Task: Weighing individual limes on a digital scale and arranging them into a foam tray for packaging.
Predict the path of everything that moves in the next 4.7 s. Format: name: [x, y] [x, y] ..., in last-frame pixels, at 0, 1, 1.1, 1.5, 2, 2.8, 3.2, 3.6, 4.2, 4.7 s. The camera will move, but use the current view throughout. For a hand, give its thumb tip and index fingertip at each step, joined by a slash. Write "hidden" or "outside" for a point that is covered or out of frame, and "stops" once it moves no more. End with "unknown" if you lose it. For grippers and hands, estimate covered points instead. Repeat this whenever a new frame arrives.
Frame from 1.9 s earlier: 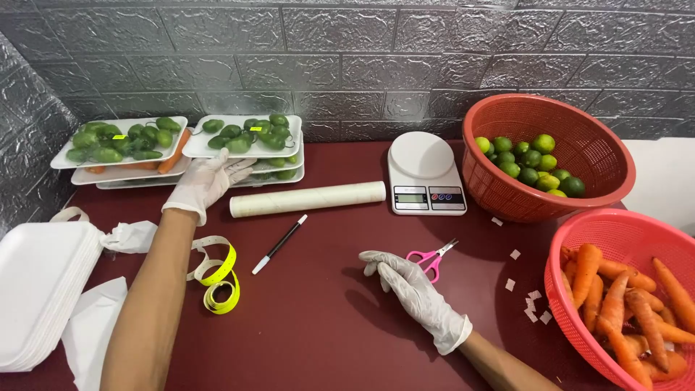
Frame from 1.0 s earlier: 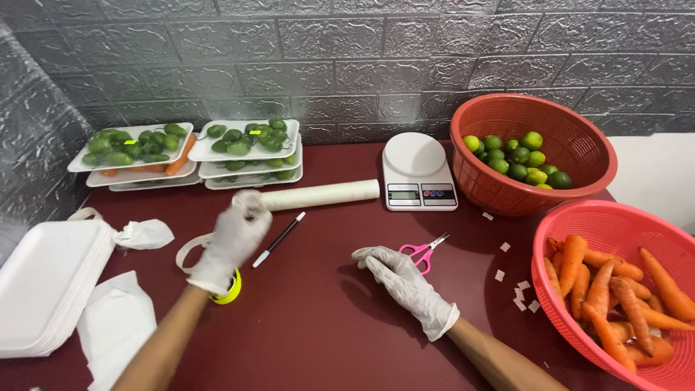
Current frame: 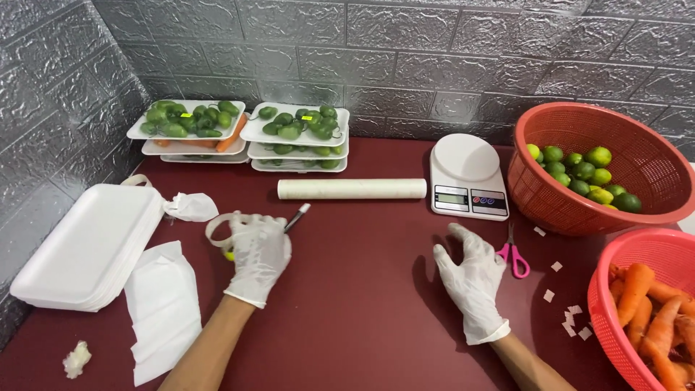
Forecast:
empty white foam tray: [89, 241] [83, 241] [80, 239] [75, 234] [74, 240] [74, 208] [197, 177] [315, 215] [353, 261] [365, 265]
black pen with white ends: [290, 223] [257, 229] stops
yellow label tape roll: [230, 241] [229, 265] stops
left hand: [277, 235]/[271, 233] [130, 216]/[133, 225] [118, 219]/[120, 201] [97, 208]/[108, 200] [106, 206]/[113, 202] [105, 196]/[96, 191] [226, 195]/[233, 191] [331, 252]/[334, 253] [373, 290]/[368, 295] [377, 323]/[362, 230]
right hand: [439, 250]/[450, 228] [427, 254]/[436, 230] [428, 253]/[436, 229] [428, 253]/[436, 229] [425, 253]/[435, 229] [428, 252]/[436, 230] [428, 252]/[436, 229] [423, 251]/[431, 228] [409, 265]/[409, 253] [415, 261]/[415, 246]

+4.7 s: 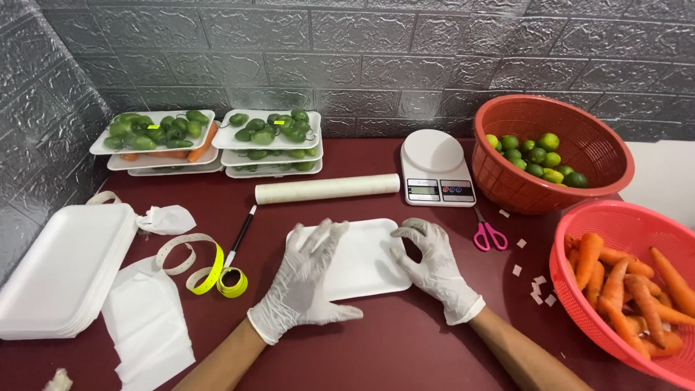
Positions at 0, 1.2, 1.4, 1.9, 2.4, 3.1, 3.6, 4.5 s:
empty white foam tray: [347, 260] [345, 258] [345, 258] [345, 258] [345, 258] [345, 258] [345, 258] [318, 217]
white digital scale: [437, 168] [437, 168] [437, 168] [434, 169] [430, 196] [430, 196] [427, 196] [397, 246]
roll of plastic wrap: [327, 189] [327, 189] [327, 189] [327, 189] [327, 189] [264, 182] [256, 180] [256, 180]
left hand: [364, 313]/[342, 225] [326, 291]/[315, 216] [322, 287]/[319, 220] [318, 291]/[319, 229] [320, 289]/[321, 231] [321, 280]/[318, 229] [300, 254]/[291, 212] [252, 206]/[260, 201]
right hand: [394, 251]/[393, 237] [389, 246]/[363, 217] [395, 180]/[409, 147] [407, 185]/[426, 157] [403, 216]/[416, 180] [316, 190]/[321, 169] [390, 174]/[406, 150] [394, 235]/[410, 199]

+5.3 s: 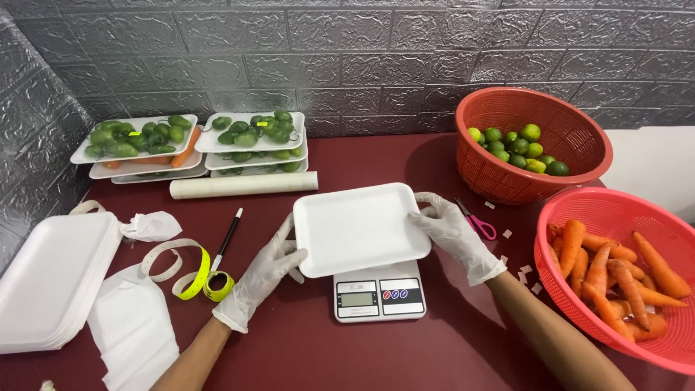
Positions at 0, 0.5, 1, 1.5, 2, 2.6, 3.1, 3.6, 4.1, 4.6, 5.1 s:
crumpled white tissue: [152, 226] [152, 226] [152, 226] [153, 225] [205, 195] [323, 202] [322, 200] [329, 235] [330, 230] [328, 201] [356, 224]
left hand: [306, 253]/[294, 213] [303, 250]/[293, 217] [198, 236]/[202, 224] [162, 241]/[153, 236] [221, 209]/[199, 193] [330, 223]/[334, 214] [331, 220]/[332, 213] [329, 242]/[328, 239] [335, 244]/[326, 236] [339, 221]/[332, 214] [356, 229]/[353, 218]
right hand: [405, 215]/[410, 202] [413, 218]/[426, 200] [374, 239]/[366, 216] [374, 241]/[366, 220] [368, 238]/[361, 216] [370, 239]/[360, 219] [371, 237]/[360, 217] [369, 236]/[359, 217] [370, 237]/[361, 217] [372, 239]/[365, 206] [380, 239]/[367, 206]

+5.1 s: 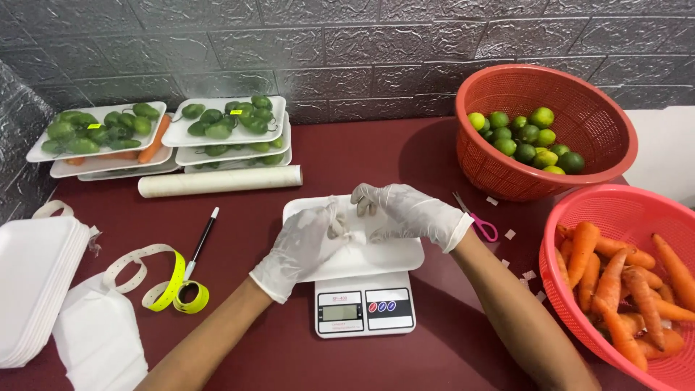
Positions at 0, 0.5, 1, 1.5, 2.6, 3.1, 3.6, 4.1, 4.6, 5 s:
crumpled white tissue: [342, 228] [333, 237] [306, 247] hidden [191, 251] stops
left hand: [343, 232]/[341, 219] [339, 252]/[333, 237] [303, 254]/[304, 238] [211, 236]/[223, 219] [281, 246]/[278, 209] [281, 251]/[279, 213] [276, 251]/[278, 214] [276, 253]/[270, 215] [359, 352]/[372, 313] [359, 355]/[371, 314]
right hand: [369, 244]/[356, 206] [367, 242]/[354, 202] [368, 242]/[351, 208] [365, 238]/[355, 216] [476, 114]/[471, 97] [490, 112]/[485, 98] [484, 151]/[485, 122] [516, 154]/[509, 152] [506, 138]/[509, 127] [501, 138]/[510, 125]

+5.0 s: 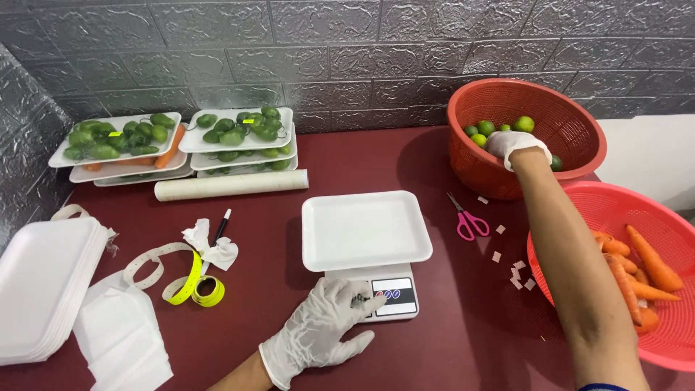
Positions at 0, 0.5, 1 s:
left hand: [372, 335]/[382, 297] [356, 351]/[324, 355] [362, 362]/[326, 361]
right hand: [489, 141]/[496, 131] [482, 147]/[476, 128] [474, 153]/[481, 150]

